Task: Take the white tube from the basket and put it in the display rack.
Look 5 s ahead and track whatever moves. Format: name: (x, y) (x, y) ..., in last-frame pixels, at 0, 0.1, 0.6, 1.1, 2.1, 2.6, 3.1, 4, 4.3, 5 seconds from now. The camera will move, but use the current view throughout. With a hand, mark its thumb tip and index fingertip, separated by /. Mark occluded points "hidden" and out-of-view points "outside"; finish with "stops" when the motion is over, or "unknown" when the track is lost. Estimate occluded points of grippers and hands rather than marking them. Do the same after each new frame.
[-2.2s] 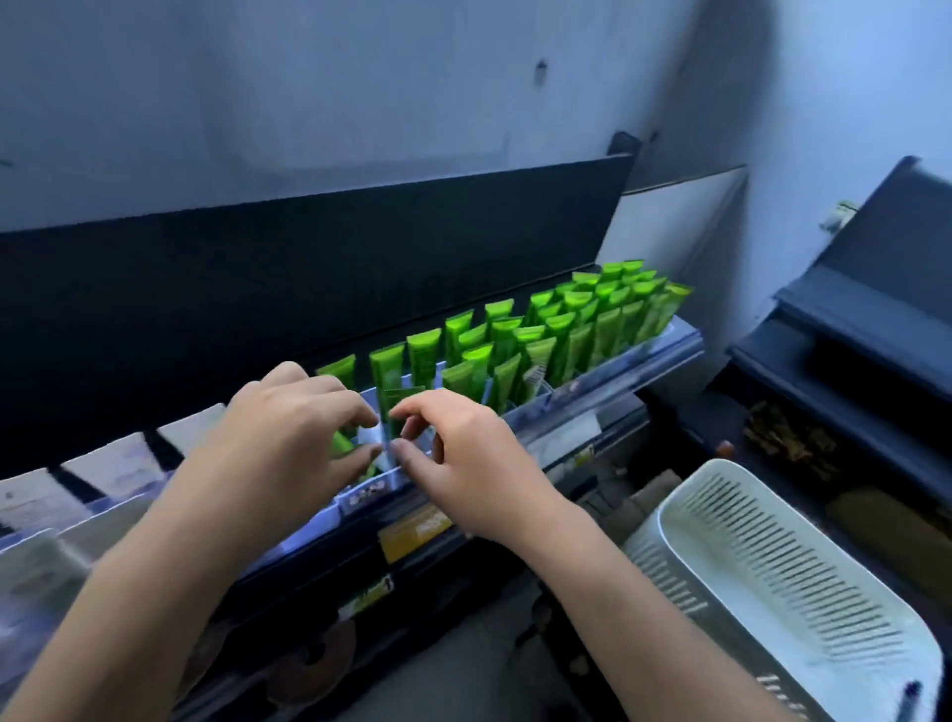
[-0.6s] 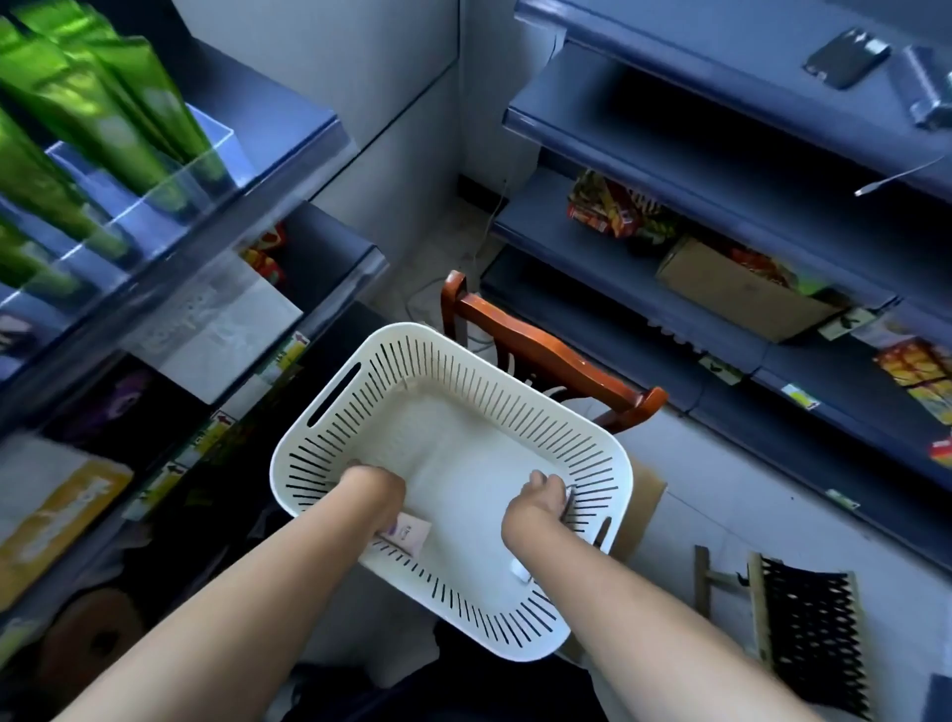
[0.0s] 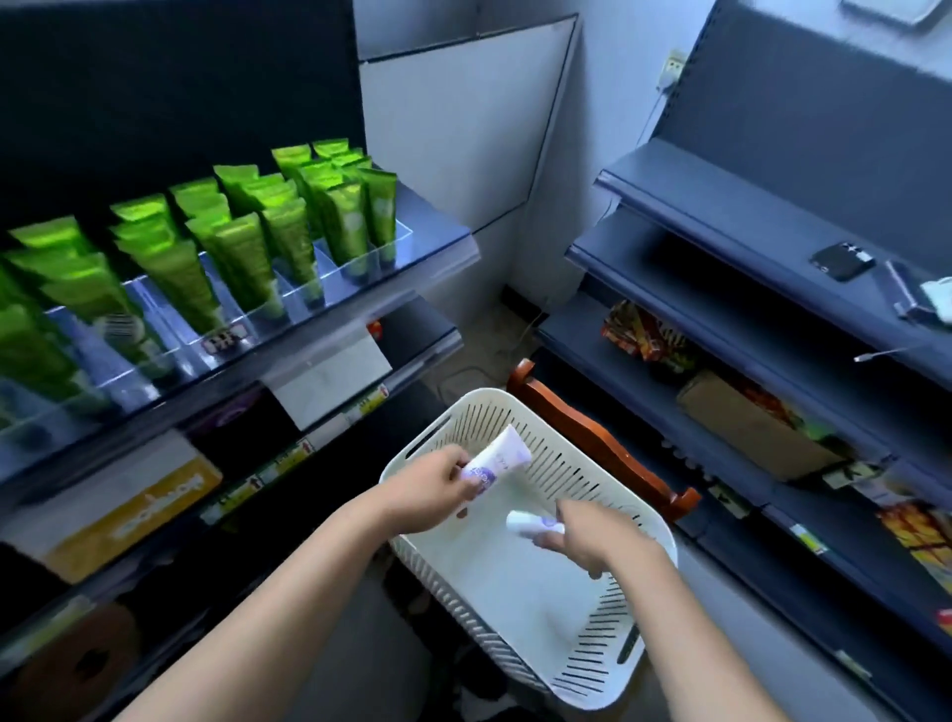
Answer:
white tube with purple print: (495, 460) (460, 443) (16, 451) hidden outside outside outside outside outside outside
white tube with purple print: (538, 525) (529, 489) (214, 467) outside outside outside outside outside stops
left hand: (482, 477)/(473, 484) (450, 457)/(447, 459) (50, 486)/(58, 444) unknown
right hand: (529, 536)/(564, 533) (520, 491)/(551, 501) (216, 506)/(240, 457) outside outside outside outside outside outside outside

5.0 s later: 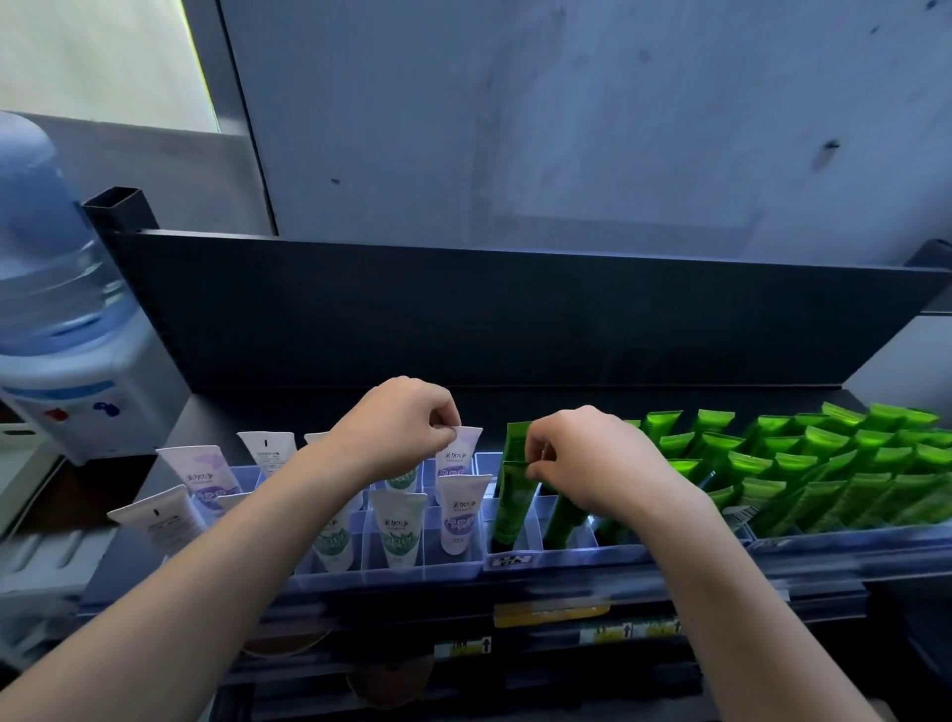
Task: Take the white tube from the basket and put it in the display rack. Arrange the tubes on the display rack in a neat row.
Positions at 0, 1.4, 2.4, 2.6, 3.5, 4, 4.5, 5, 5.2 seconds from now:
green tube: (512, 506) hidden hidden hidden hidden (533, 504) stops
white tube with purple print: (164, 521) (164, 521) (180, 555) (190, 538) (207, 531) (177, 518) (177, 518) hidden hidden
white tube with green print: (269, 453) (269, 453) (263, 473) (268, 457) stops
left hand: (449, 426)/(454, 432) (103, 518)/(106, 488) (164, 512)/(150, 513) (146, 509)/(162, 479) (154, 500)/(164, 480) (372, 485)/(382, 465) (619, 495)/(609, 448) (643, 491)/(639, 485) (654, 486)/(650, 478)
right hand: (528, 464)/(535, 461) (278, 465)/(293, 447) (213, 451)/(268, 451) (258, 437)/(257, 419) (261, 430)/(259, 405) (481, 403)/(471, 395) (718, 455)/(711, 445) (742, 501)/(722, 470) (758, 491)/(742, 464)

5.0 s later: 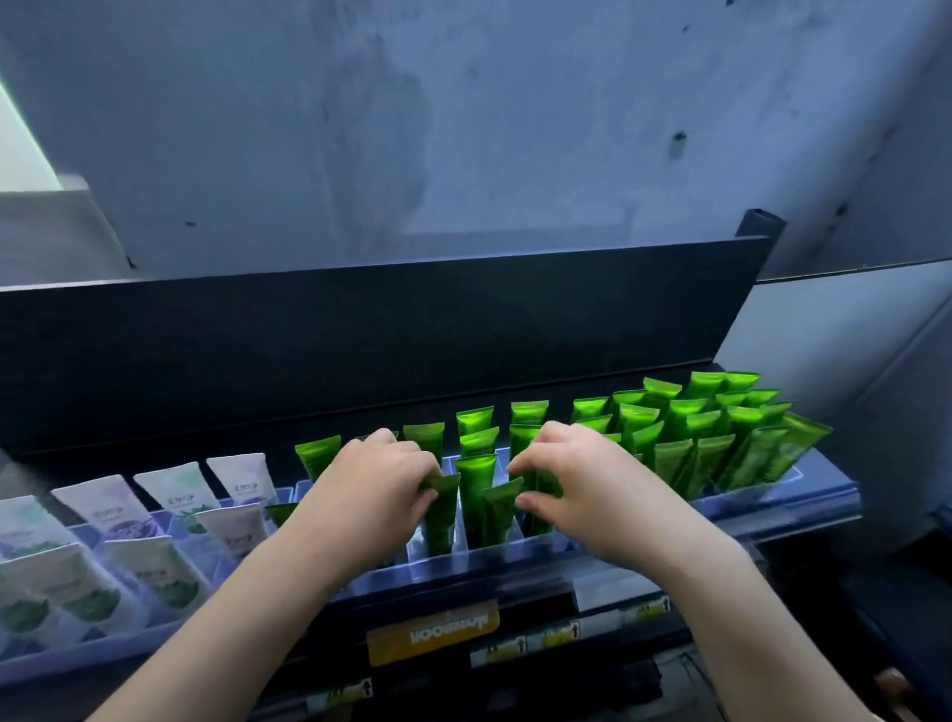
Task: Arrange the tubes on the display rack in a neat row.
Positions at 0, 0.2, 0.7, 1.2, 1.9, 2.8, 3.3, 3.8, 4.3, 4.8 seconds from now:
left hand: (434, 495)/(430, 489) (438, 488)/(440, 480) (449, 433)/(454, 415) (430, 466)/(438, 455) (416, 504)/(434, 491) (421, 469)/(434, 446) (449, 482)/(464, 463) (352, 483)/(367, 440) (420, 492)/(437, 466) (466, 440)/(478, 415)
right hand: (513, 490)/(503, 461) (531, 477)/(523, 451) (471, 488)/(493, 486) (493, 485)/(492, 465) (516, 486)/(495, 483) (566, 438)/(547, 429) (827, 404)/(803, 393) (893, 424)/(868, 412) (629, 455)/(615, 443) (545, 480)/(568, 494)

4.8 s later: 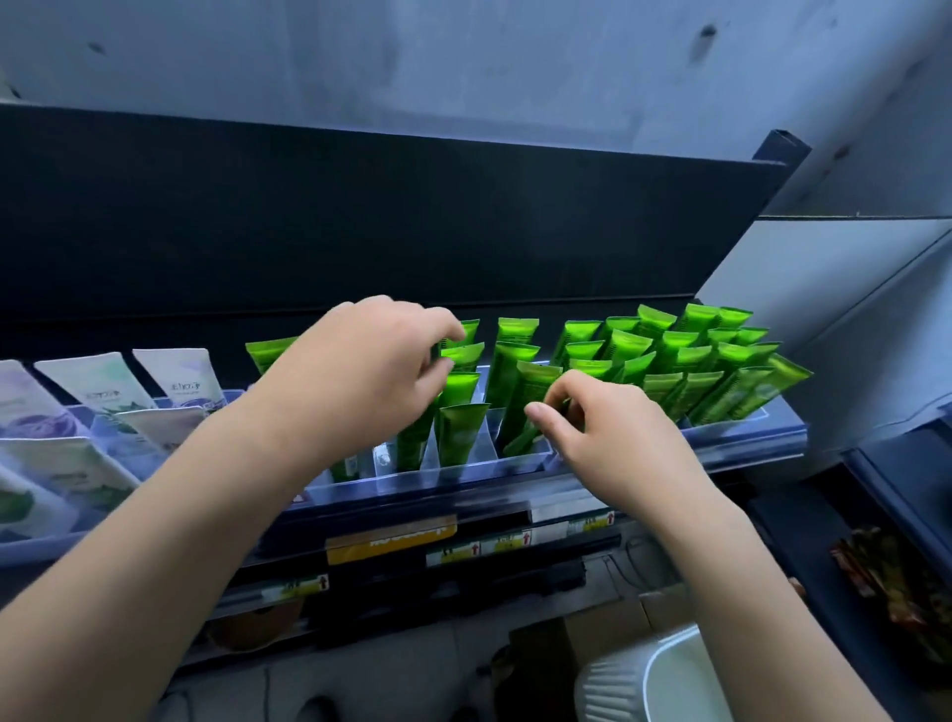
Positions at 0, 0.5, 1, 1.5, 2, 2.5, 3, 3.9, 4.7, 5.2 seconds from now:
left hand: (453, 354)/(469, 327) (542, 348)/(569, 332) (545, 365)/(516, 371) (508, 354)/(528, 353) (529, 350)/(548, 352) (542, 360)/(552, 356) (555, 359)/(559, 350) (592, 380)/(588, 386) (587, 389)/(589, 394) (609, 387)/(591, 378)
right hand: (532, 403)/(555, 420) (554, 412)/(554, 388) (537, 407)/(532, 393) (547, 416)/(542, 390) (583, 352)/(594, 372) (570, 356)/(604, 385) (596, 383)/(610, 359) (632, 367)/(613, 371) (611, 358)/(595, 361) (677, 344)/(671, 356)

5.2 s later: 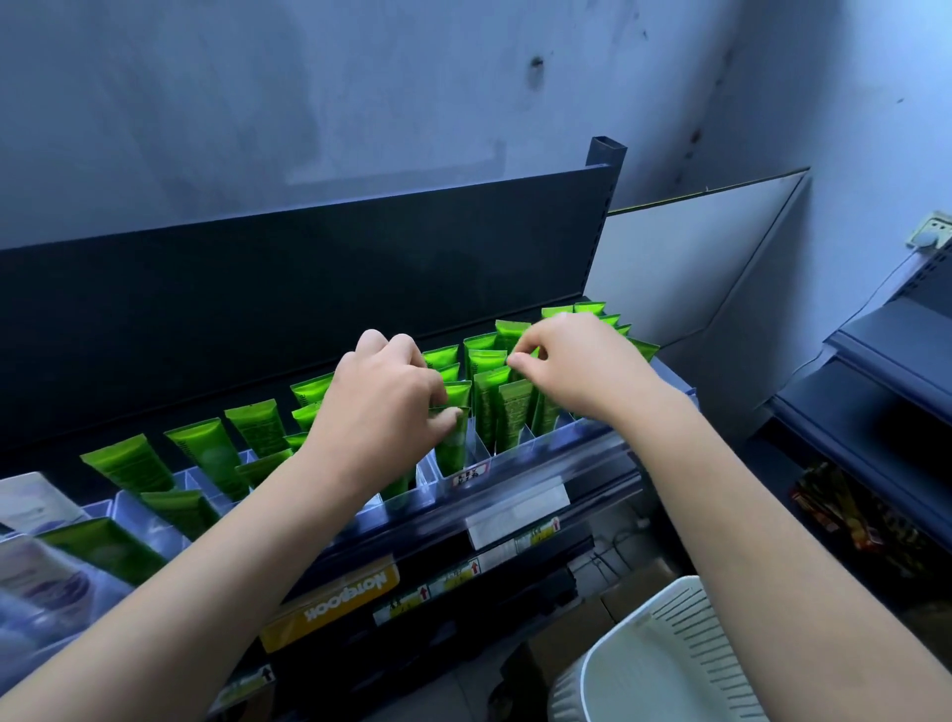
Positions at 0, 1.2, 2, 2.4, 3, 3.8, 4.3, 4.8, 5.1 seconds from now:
left hand: (456, 407)/(439, 403) (496, 379)/(505, 388) (487, 363)/(494, 375) (526, 352)/(521, 360) (536, 347)/(553, 352) (538, 352)/(553, 353) (543, 343)/(560, 343) (590, 336)/(603, 330) (583, 335)/(596, 343)
right hand: (512, 352)/(515, 363) (548, 398)/(518, 396) (553, 369)/(530, 369) (560, 378)/(543, 369) (580, 384)/(579, 366) (570, 375)/(559, 374) (646, 340)/(628, 331) (621, 369)/(595, 352) (620, 373)/(595, 351)

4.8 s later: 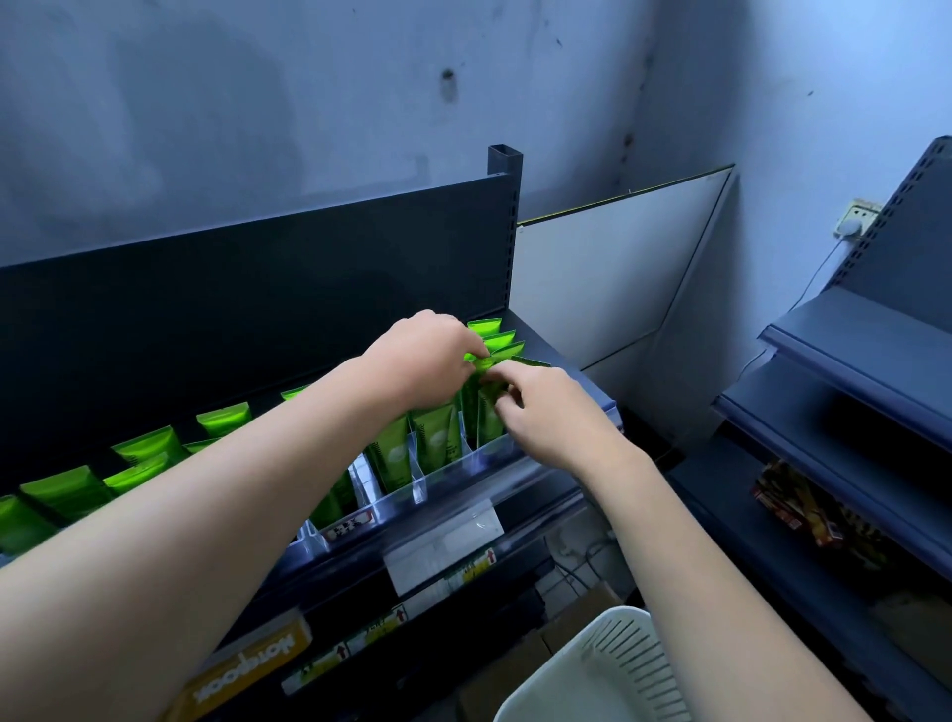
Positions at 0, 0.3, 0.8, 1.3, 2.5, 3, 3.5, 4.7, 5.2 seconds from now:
left hand: (471, 358)/(489, 350) (463, 358)/(480, 366) (490, 357)/(459, 368) (446, 360)/(465, 344) (445, 359)/(439, 373) (434, 377)/(455, 377) (409, 369)/(430, 355) (343, 391)/(357, 370) (163, 458)/(169, 424)
right hand: (504, 393)/(480, 375) (501, 398)/(478, 374) (585, 360)/(558, 333) (492, 338)/(479, 340) (474, 340)/(465, 349) (456, 345)/(488, 364) (471, 361)/(452, 358) (439, 346)/(430, 349) (275, 381)/(253, 385)

